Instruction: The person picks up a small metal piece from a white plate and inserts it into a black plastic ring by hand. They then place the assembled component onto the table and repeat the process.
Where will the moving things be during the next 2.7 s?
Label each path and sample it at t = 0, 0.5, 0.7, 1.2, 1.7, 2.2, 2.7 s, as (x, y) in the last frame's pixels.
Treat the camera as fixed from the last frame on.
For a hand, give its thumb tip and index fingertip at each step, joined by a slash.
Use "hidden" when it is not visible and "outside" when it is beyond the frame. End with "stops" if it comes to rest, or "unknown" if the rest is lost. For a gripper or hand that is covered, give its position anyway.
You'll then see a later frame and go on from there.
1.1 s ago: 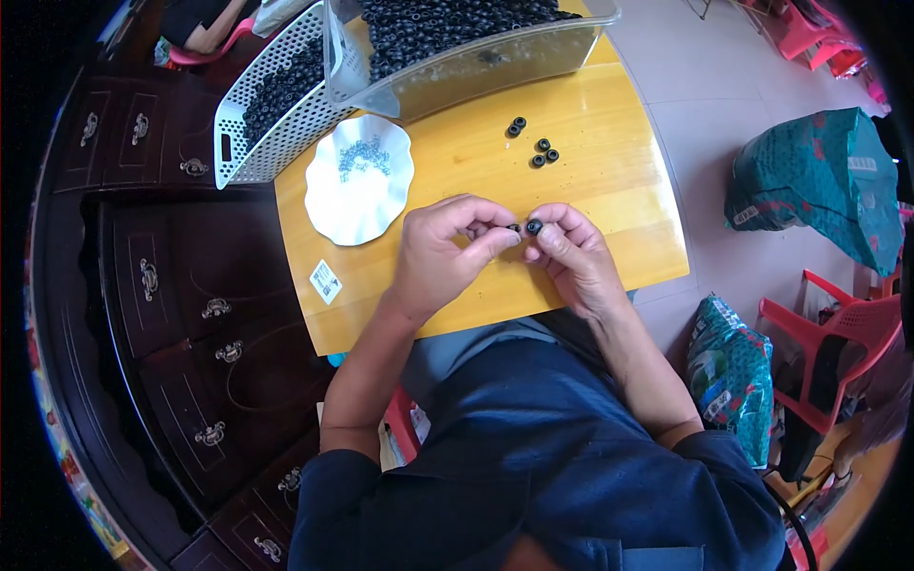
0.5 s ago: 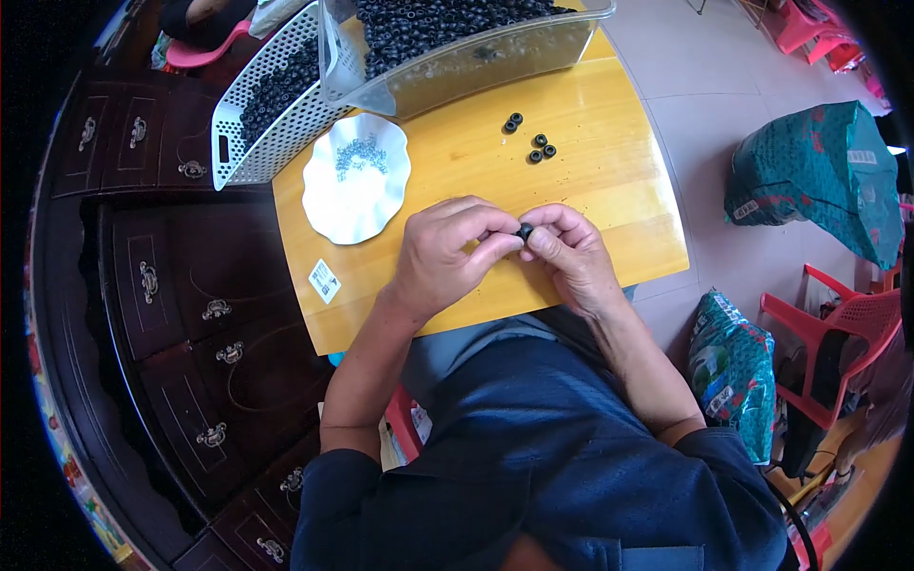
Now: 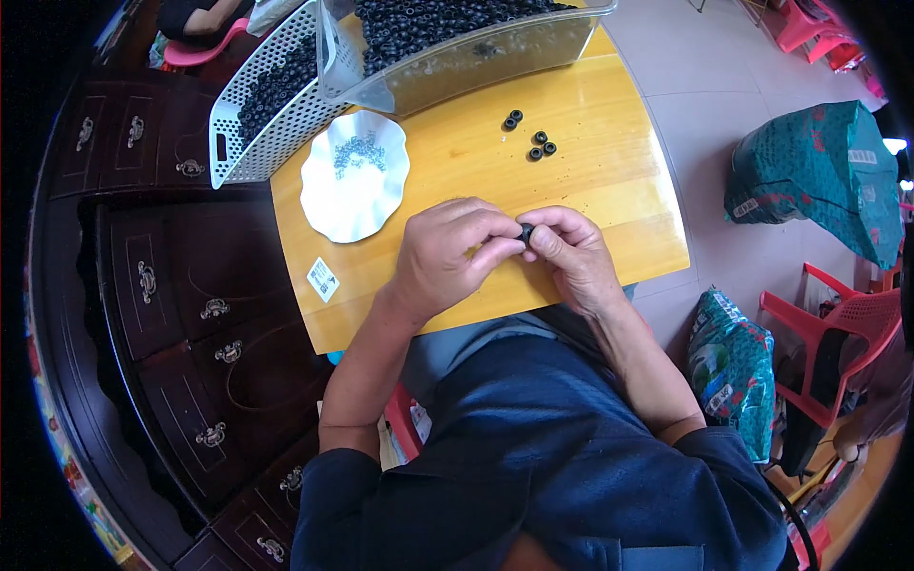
black plastic ring: (526, 233) (522, 248) (527, 256) (516, 259) hidden hidden hidden
left hand: (516, 243)/(509, 233) (513, 266)/(532, 237) (523, 273)/(534, 248) (521, 279)/(517, 254) (513, 283)/(514, 269) (506, 276)/(507, 266) (506, 274)/(508, 266)
right hand: (538, 233)/(523, 219) (531, 243)/(533, 218) (534, 251)/(540, 228) (525, 250)/(532, 233) (343, 108)/(342, 96) (124, 229)/(94, 225) unknown

